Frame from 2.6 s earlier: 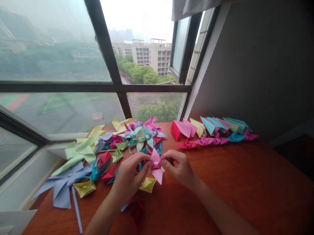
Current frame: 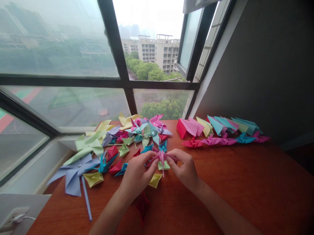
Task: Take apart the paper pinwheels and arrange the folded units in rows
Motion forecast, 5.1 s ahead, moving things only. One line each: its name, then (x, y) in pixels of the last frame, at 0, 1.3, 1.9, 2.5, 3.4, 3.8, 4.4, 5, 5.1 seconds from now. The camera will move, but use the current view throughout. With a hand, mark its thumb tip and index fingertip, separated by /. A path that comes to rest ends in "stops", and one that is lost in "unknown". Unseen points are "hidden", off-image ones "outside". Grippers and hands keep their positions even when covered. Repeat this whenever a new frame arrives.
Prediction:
light pink paper crane: (161, 156) (163, 158) (162, 154) (165, 152) (194, 137) (211, 149) (206, 150) stops
left hand: (158, 160)/(159, 163) (156, 159)/(154, 166) (153, 156)/(152, 163) (160, 158)/(159, 162) (157, 158)/(154, 167) (158, 159)/(155, 168) (157, 160)/(155, 169) (146, 152)/(148, 154) (143, 151)/(145, 152)
right hand: (167, 158)/(165, 160) (177, 151)/(179, 159) (178, 144)/(177, 148) (170, 155)/(169, 157) (199, 141)/(197, 142) (217, 152)/(216, 152) (210, 152)/(211, 150) (189, 154)/(187, 150) (180, 155)/(177, 152)

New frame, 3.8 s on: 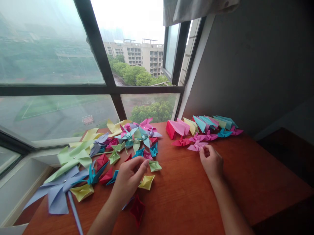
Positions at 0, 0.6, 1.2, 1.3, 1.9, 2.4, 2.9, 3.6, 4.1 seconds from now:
turquoise paper crane: (94, 176) (94, 176) (94, 176) (94, 176) (94, 176) (93, 174) (143, 155) (153, 156) (155, 159)
left hand: (149, 162)/(147, 171) (149, 163)/(147, 172) (138, 157)/(139, 159) (135, 157)/(137, 157) (90, 161)/(87, 168) (90, 164)/(87, 172) (138, 160)/(140, 158) (151, 169)/(154, 166) (148, 163)/(147, 161)
right hand: (202, 149)/(202, 148) (197, 150)/(198, 148) (178, 154)/(176, 150) (170, 155)/(168, 153) (166, 155)/(162, 156) (159, 163)/(155, 165) (153, 169)/(151, 166) (158, 162)/(155, 164) (161, 161)/(157, 164)

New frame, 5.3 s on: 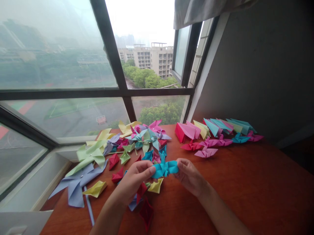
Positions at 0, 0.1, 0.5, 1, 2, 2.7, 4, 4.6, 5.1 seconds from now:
turquoise paper crane: (165, 168) (165, 169) (162, 166) (162, 163) (163, 166) (164, 172) (164, 160) stops
left hand: (157, 168)/(155, 175) (157, 167)/(154, 175) (155, 166)/(153, 174) (155, 163)/(151, 175) (159, 168)/(158, 174) (157, 175)/(155, 178) (160, 168)/(158, 174) (157, 168)/(155, 176) (158, 166)/(157, 173)
right hand: (177, 163)/(176, 171) (178, 162)/(177, 170) (176, 162)/(176, 169) (176, 157)/(176, 166) (171, 165)/(170, 167) (178, 168)/(176, 170) (169, 169)/(167, 166) (171, 169)/(170, 173) (173, 164)/(173, 168)

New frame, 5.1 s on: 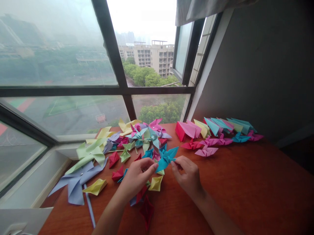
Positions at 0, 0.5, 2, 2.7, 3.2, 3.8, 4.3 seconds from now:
turquoise paper crane: (166, 159) (187, 148) (165, 160) (164, 162) (164, 160) (164, 161) (165, 165)
left hand: (159, 164)/(158, 172) (158, 163)/(158, 171) (164, 169)/(162, 174) (163, 168)/(161, 172) (162, 168)/(161, 172) (161, 168)/(162, 168) (159, 169)/(160, 172)
right hand: (174, 163)/(174, 167) (191, 153)/(190, 156) (172, 168)/(170, 171) (170, 169)/(169, 173) (171, 168)/(170, 171) (170, 170)/(168, 172) (172, 165)/(172, 156)

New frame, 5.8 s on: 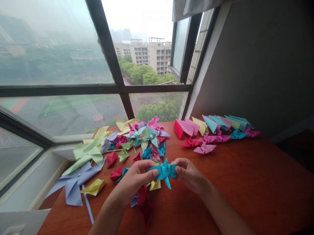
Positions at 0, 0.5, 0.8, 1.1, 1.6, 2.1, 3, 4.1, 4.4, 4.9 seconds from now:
turquoise paper crane: (165, 171) (162, 163) (163, 166) (165, 172) (167, 173) (168, 166) (164, 155) (172, 154) (166, 158) (184, 148)
left hand: (160, 172)/(159, 174) (159, 164)/(154, 164) (159, 166)/(157, 163) (163, 174)/(160, 168) (158, 174)/(155, 166) (153, 168)/(151, 164) (156, 162)/(156, 158) (158, 161)/(161, 162) (165, 168)/(165, 168) (162, 167)/(164, 168)
right hand: (177, 170)/(173, 171) (172, 162)/(172, 161) (174, 165)/(173, 162) (174, 174)/(172, 168) (183, 170)/(182, 166) (184, 158)/(184, 154) (170, 165)/(169, 163) (177, 160)/(176, 162) (173, 164)/(172, 167) (189, 155)/(187, 155)

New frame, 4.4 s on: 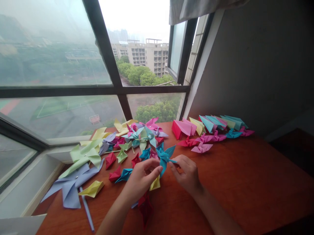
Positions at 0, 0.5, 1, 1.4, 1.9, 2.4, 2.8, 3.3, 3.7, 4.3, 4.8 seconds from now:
turquoise paper crane: (165, 158) (182, 148) (227, 151) (220, 148) (218, 146) stops
left hand: (164, 167)/(164, 168) (161, 167)/(163, 168) (161, 167)/(163, 169) (162, 167)/(163, 169) (162, 168)/(163, 170) (161, 168)/(162, 169) (161, 168)/(162, 170) (158, 166)/(161, 168) (146, 157)/(147, 159) (136, 144)/(134, 135) (134, 140)/(135, 137)
right hand: (171, 163)/(170, 166) (187, 154)/(185, 155) (230, 154)/(231, 157) (222, 151)/(225, 155) (220, 149)/(222, 152) (219, 150)/(221, 152) (220, 150)/(220, 152) (222, 148)/(221, 149) (171, 149)/(170, 153) (167, 152)/(166, 158) (166, 152)/(165, 158)

